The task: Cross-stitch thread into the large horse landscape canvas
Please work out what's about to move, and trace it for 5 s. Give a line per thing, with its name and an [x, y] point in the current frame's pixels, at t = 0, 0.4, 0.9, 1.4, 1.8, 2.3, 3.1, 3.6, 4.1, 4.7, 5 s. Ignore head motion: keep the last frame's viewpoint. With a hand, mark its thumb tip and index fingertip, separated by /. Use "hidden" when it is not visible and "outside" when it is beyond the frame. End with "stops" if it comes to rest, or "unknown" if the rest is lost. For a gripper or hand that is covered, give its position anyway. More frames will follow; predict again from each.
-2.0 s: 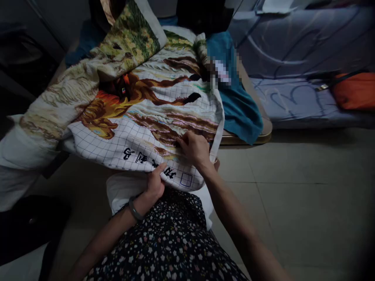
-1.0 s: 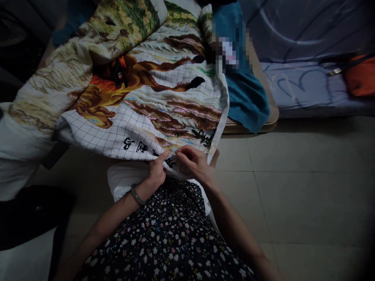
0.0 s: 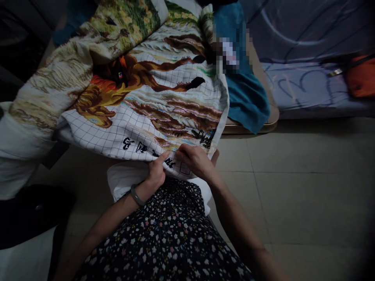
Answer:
needle with yellow thread: [176, 151] [175, 151] [175, 152] [172, 151] [171, 153] [171, 153] [170, 154] [171, 154] [172, 153] [182, 158] [173, 154]
right hand: [179, 152]/[179, 156] [179, 152]/[177, 156] [179, 152]/[177, 158] [174, 154]/[173, 158] [172, 154]/[174, 151] [170, 155]/[177, 150] [170, 156]/[169, 158] [174, 157]/[170, 158] [174, 154]/[173, 159] [186, 166]/[181, 159] [174, 153]/[173, 157]

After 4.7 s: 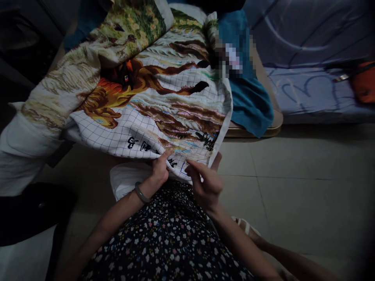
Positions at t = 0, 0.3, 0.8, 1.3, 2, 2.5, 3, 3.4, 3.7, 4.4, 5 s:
needle with yellow thread: [186, 160] [177, 156] [174, 156] [174, 155] [173, 155] [175, 150] [288, 132] [212, 148] [177, 155] stops
right hand: [190, 168]/[185, 160] [178, 155]/[177, 159] [176, 156]/[173, 158] [174, 156]/[173, 159] [175, 156]/[172, 157] [174, 152]/[177, 147] [281, 131]/[249, 133] unknown

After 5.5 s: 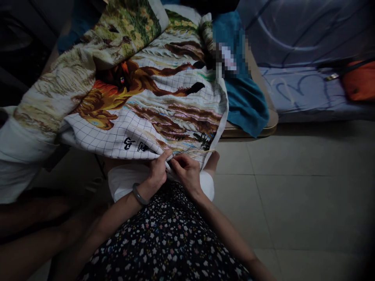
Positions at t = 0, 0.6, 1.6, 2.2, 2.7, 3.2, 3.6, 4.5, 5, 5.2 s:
horse landscape cross-stitch canvas: [142, 94] [142, 95] [143, 96] [142, 95] [142, 95] [142, 95] [142, 96] [139, 100] stops
needle with yellow thread: [172, 157] [173, 154] hidden [177, 157] [174, 156] [173, 158] [172, 158] [219, 138] [188, 143] [184, 148]
left hand: [172, 150]/[168, 147] [171, 150]/[167, 147] [172, 151]/[165, 146] [171, 151]/[166, 146] [172, 151]/[166, 146] [171, 152]/[168, 151] [172, 151]/[170, 155] [171, 154]/[169, 149] [172, 155]/[169, 152] [171, 155]/[167, 149]
right hand: [173, 159]/[172, 162] [174, 156]/[177, 156] unknown

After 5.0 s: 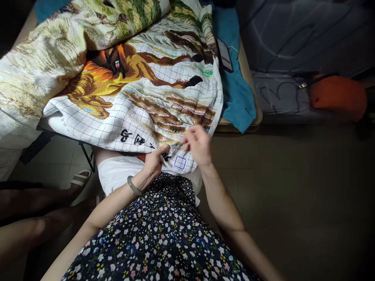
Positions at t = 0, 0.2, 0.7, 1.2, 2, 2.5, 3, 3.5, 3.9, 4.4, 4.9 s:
needle with yellow thread: [186, 133] [181, 138] [173, 149] [173, 147] [172, 147] [170, 150] stops

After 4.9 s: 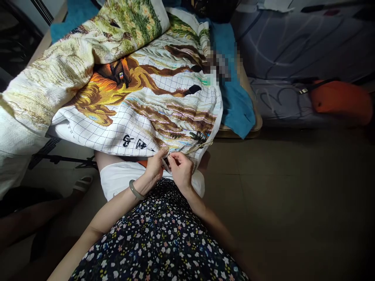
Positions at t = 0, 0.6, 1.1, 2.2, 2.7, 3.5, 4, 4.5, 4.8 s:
needle with yellow thread: [168, 155] [169, 155] [170, 155] [263, 143] [174, 153] [171, 157] stops
right hand: [169, 156]/[169, 157] [171, 156]/[168, 157] [170, 156]/[170, 157] [233, 140]/[229, 145] [177, 155]/[172, 154] [171, 157]/[171, 160] [172, 156]/[169, 156] [171, 155]/[169, 155] [170, 156]/[170, 159]

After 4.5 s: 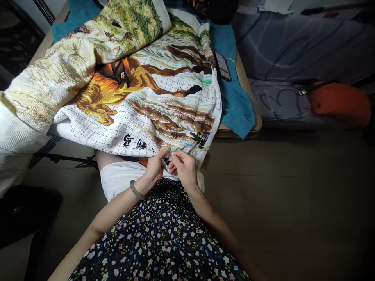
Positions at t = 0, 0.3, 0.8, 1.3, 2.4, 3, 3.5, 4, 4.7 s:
needle with yellow thread: [171, 155] [170, 155] [169, 155] [173, 153] [284, 148] [174, 155] [172, 153] [169, 156] [173, 152]
right hand: [172, 155]/[170, 155] [170, 156]/[170, 158] [170, 155]/[169, 158] [172, 153]/[176, 150] [269, 143]/[268, 150] [176, 155]/[172, 156] [174, 155]/[173, 159] [170, 156]/[170, 160] [171, 152]/[176, 151]

